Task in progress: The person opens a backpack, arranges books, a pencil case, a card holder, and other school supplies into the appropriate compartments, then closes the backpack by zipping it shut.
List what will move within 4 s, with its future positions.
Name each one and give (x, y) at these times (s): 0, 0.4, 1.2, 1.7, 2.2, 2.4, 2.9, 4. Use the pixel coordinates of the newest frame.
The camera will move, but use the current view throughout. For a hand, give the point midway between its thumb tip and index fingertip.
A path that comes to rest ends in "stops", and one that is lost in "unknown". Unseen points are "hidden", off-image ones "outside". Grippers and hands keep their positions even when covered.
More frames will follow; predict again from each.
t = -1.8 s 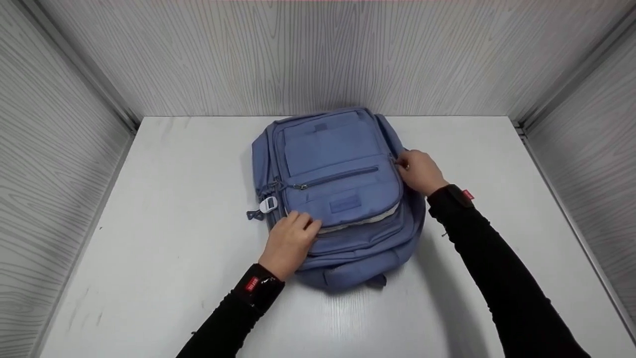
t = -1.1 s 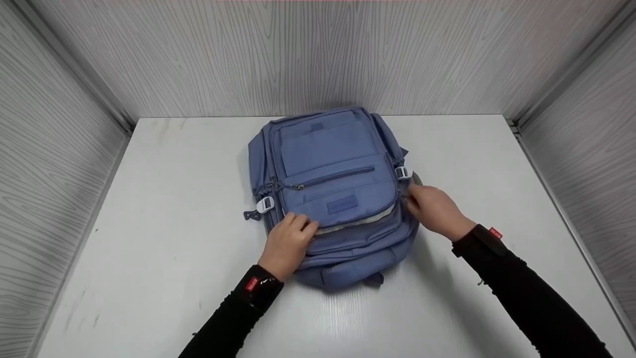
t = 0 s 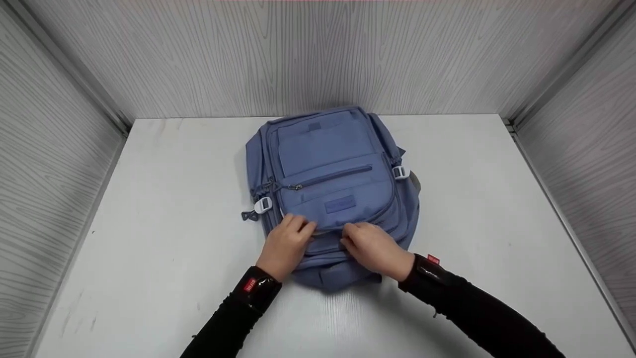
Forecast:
left hand: (310, 223) (311, 225) (356, 249) (336, 241) (304, 240) (288, 237) (273, 226) (255, 173)
right hand: (342, 237) (345, 241) (359, 219) stops

